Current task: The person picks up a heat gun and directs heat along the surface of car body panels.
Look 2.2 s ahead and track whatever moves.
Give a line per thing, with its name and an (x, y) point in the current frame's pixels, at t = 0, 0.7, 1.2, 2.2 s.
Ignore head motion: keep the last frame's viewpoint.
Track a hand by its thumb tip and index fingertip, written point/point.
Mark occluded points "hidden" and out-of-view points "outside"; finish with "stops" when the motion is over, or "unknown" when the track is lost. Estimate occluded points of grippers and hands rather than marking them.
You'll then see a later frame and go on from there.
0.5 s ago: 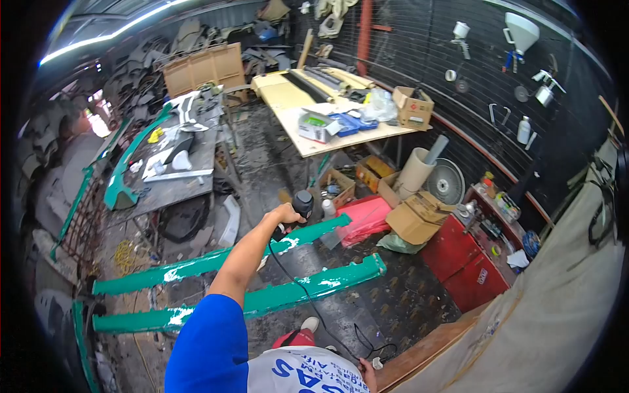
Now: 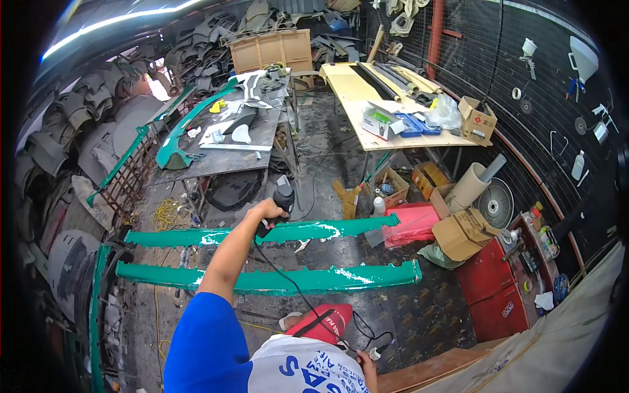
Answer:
black corded heat gun: (279, 203) (299, 202) (326, 203) (208, 240)
left hand: (287, 216)/(274, 220) (310, 213)/(301, 215) (335, 212)/(324, 217) (211, 252)/(203, 254)
right hand: (359, 350)/(361, 360) (354, 355)/(358, 362) (356, 355)/(354, 355) (311, 351)/(317, 356)

